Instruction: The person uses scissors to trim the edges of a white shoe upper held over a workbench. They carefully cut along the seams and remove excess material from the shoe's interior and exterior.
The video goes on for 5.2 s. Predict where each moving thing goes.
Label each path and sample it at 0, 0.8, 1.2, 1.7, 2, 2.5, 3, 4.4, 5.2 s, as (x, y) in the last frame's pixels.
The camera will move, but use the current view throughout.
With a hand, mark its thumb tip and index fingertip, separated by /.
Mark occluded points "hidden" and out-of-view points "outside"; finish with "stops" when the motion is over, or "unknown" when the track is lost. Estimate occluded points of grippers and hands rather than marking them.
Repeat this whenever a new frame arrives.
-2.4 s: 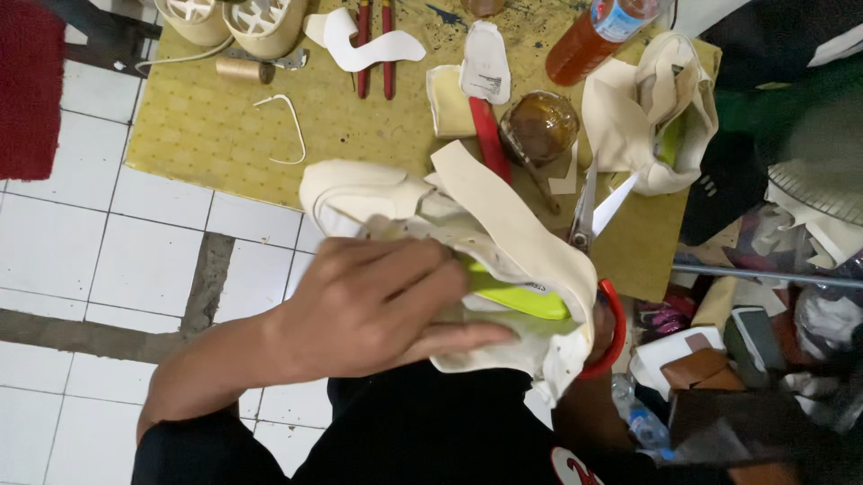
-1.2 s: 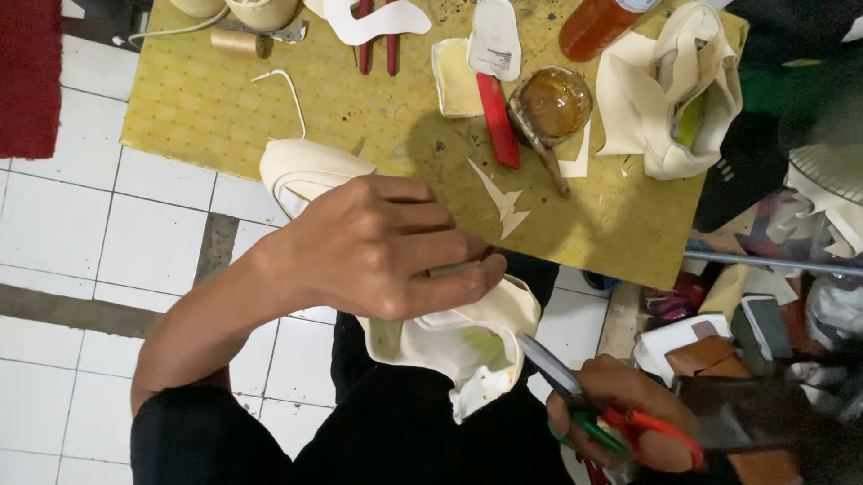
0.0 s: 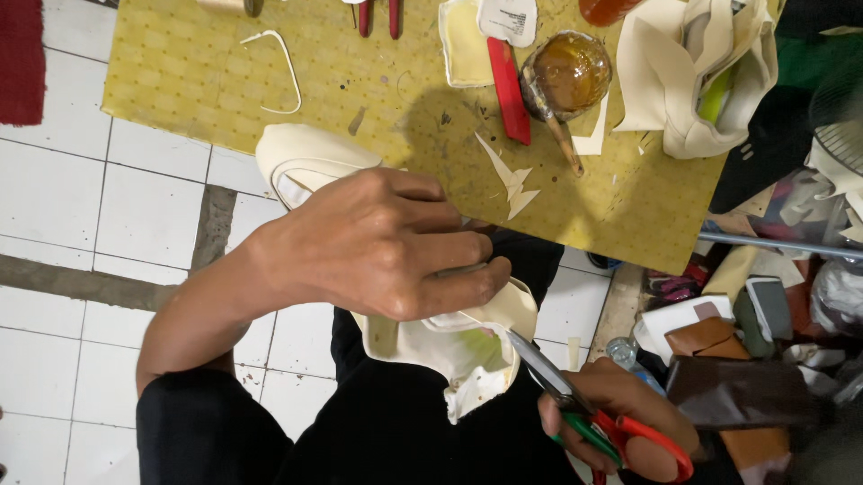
white shoe with lime green insole: (402, 269) (408, 272) (409, 273) (410, 276) (412, 278) (420, 273) (421, 276) (409, 294) (414, 297)
left hand: (501, 261)/(498, 268) (502, 262)/(501, 272) (506, 269)/(504, 274) (508, 278)/(508, 281) (507, 273)/(508, 282) (521, 308)/(523, 310) (519, 311)/(524, 308) (506, 338)/(515, 332) (500, 354)/(518, 350)
right hand: (562, 429)/(550, 437) (572, 433)/(544, 441) (644, 433)/(551, 446) (674, 441)/(554, 453) (645, 436)/(553, 452) (650, 434)/(551, 442) (627, 440)/(550, 442) (655, 453)/(557, 464) (587, 445)/(568, 466)

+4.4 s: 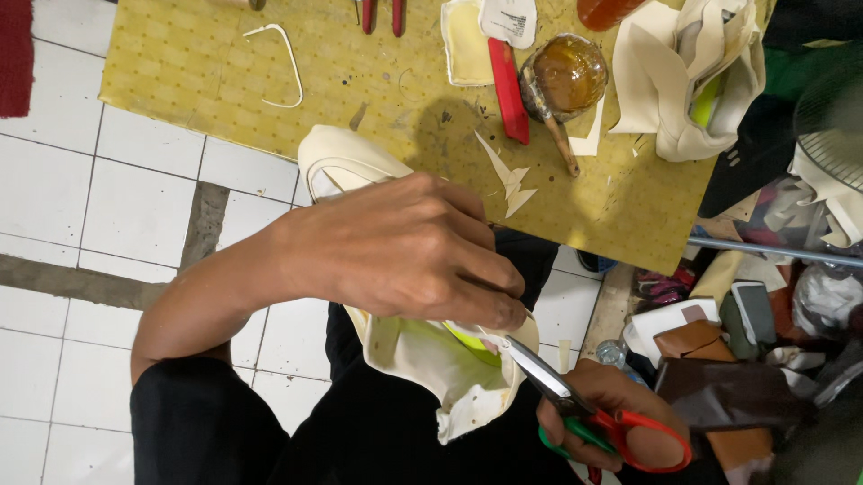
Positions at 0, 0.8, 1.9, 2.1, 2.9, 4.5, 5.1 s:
white shoe with lime green insole: (415, 280) (420, 285) (425, 295) (426, 298) (426, 307) (544, 185) (597, 187)
scissors with red and green handles: (585, 412) (587, 414) (587, 416) (587, 416) (583, 415) (575, 271) (570, 287)
left hand: (511, 324)/(519, 318) (504, 340)/(522, 336) (512, 364)/(531, 352) (511, 370)/(526, 353) (495, 392)/(516, 363) (522, 320)/(525, 286) (550, 321)/(539, 310)
right hand: (655, 436)/(556, 453) (585, 434)/(566, 457) (679, 439)/(567, 461) (678, 435)/(565, 459) (652, 438)/(569, 463) (529, 309)/(532, 266) (536, 289)/(528, 300)

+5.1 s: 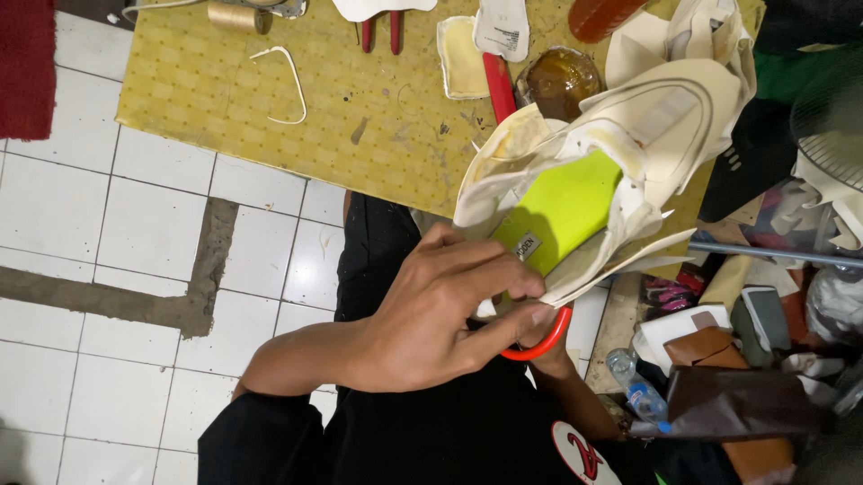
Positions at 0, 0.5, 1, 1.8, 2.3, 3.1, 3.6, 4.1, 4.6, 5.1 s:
white shoe with lime green insole: (593, 189) (554, 177) (519, 146) (527, 145) (553, 131) (586, 140) (594, 138) (609, 135) (555, 126) (450, 149)
scissors with red and green handles: (573, 290) (564, 282) (572, 271) (577, 256) (590, 260) (603, 256) (602, 260) (622, 250) (627, 217) (622, 171)
left hand: (546, 315)/(535, 306) (535, 296)/(535, 297) (542, 286)/(540, 293) (539, 296)/(527, 296) (545, 305)/(525, 305) (547, 329)/(523, 309) (540, 309)/(531, 311) (520, 324)/(520, 292) (525, 306)/(516, 300) (522, 301)/(517, 290)
right hand: (539, 292)/(532, 304) (499, 329)/(511, 282) (520, 321)/(517, 274) (542, 302)/(528, 251) (559, 294)/(568, 224) (576, 279)/(569, 242) (582, 291)/(577, 245) (544, 281)/(591, 251) (557, 277)/(616, 188) (578, 230)/(604, 145)

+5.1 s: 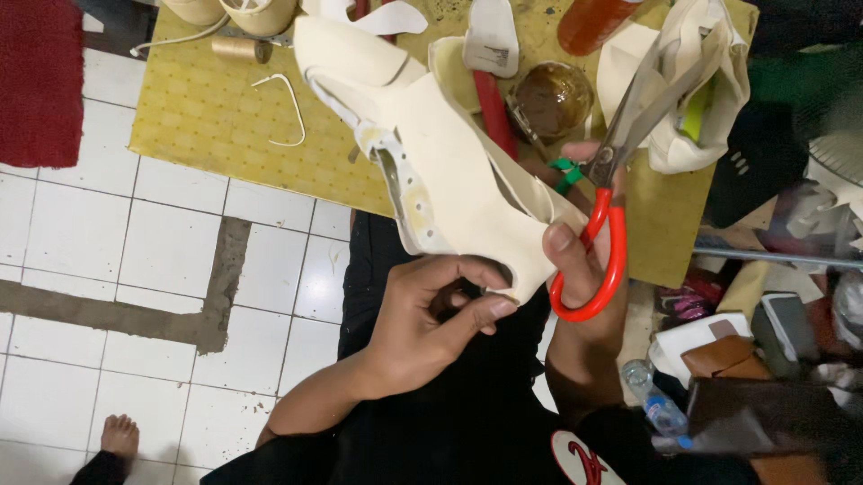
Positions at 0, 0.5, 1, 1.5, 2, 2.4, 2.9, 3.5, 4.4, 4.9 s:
white shoe with lime green insole: (434, 162) (410, 218) (398, 238) (431, 218) (415, 219) (399, 224) (405, 232) (405, 233) (410, 229) (412, 227)
scissors with red and green handles: (604, 178) (574, 171) (545, 169) (614, 186) (631, 277) (616, 282) (618, 276) (590, 270) (555, 365) (564, 366)
left hand: (509, 309)/(505, 298) (512, 307)/(515, 306) (509, 312)/(510, 306) (496, 282)/(489, 281) (502, 277)/(501, 277) (497, 286)/(502, 290) (499, 297)/(500, 305) (490, 295)/(489, 302) (470, 294)/(465, 296) (476, 296)/(471, 297)
right hand: (562, 237)/(588, 153) (541, 223)/(541, 158) (531, 224)/(513, 157) (557, 217)/(601, 173) (532, 266)/(600, 273) (524, 287)/(583, 268) (530, 298)/(590, 280) (518, 295)/(570, 263) (545, 420)/(522, 382) (559, 422)/(528, 376)

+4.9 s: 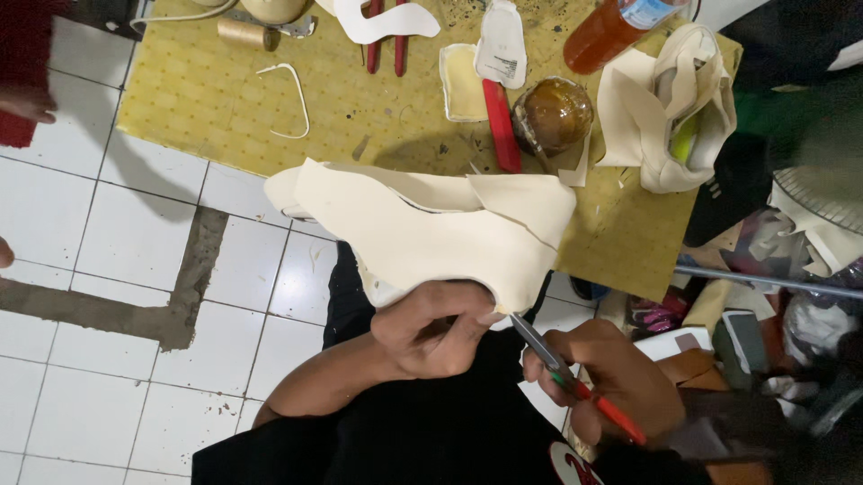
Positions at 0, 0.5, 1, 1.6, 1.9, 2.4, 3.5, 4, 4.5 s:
white shoe with lime green insole: (431, 236) (434, 233) (433, 243) (435, 252) (421, 256) (427, 266) (415, 268) (411, 277) (417, 267)
scissors with red and green handles: (569, 380) (579, 378) (589, 385) (593, 396) (592, 393) (594, 398) (583, 400) (582, 404) (574, 399)
left hand: (492, 308)/(488, 309) (495, 307)/(498, 312) (494, 311)/(509, 320) (477, 329)/(510, 315) (480, 335)/(516, 326) (490, 324)/(495, 327) (489, 328)/(492, 314) (468, 312)/(462, 329) (469, 300)/(489, 291)
right hand: (567, 435)/(530, 388) (570, 432)/(560, 367) (618, 438)/(545, 402) (629, 427)/(555, 428) (640, 421)/(556, 432) (646, 425)/(559, 441) (637, 434)/(548, 438) (636, 437)/(547, 440) (637, 428)/(552, 439)

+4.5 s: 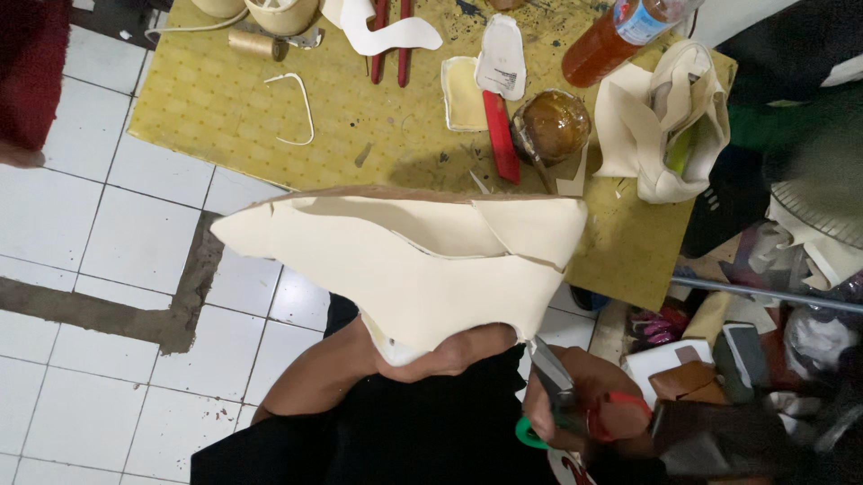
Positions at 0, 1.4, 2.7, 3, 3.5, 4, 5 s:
white shoe with lime green insole: (418, 269) (417, 271) (438, 246) (433, 230) (396, 249) (385, 263) (387, 268)
scissors with red and green handles: (569, 399) (586, 396) (650, 321) (556, 366) (566, 378) stops
left hand: (469, 303)/(488, 294) (486, 336)/(488, 333) (490, 315)/(485, 313) (469, 301)/(460, 296) (470, 315)/(481, 309) (469, 333)/(462, 337) (455, 293)/(484, 284)
right hand: (630, 426)/(548, 439) (623, 429)/(550, 430) (620, 351)/(580, 312) (583, 443)/(517, 363) (608, 441)/(523, 397) (638, 407)/(546, 423) (541, 419)/(547, 424)

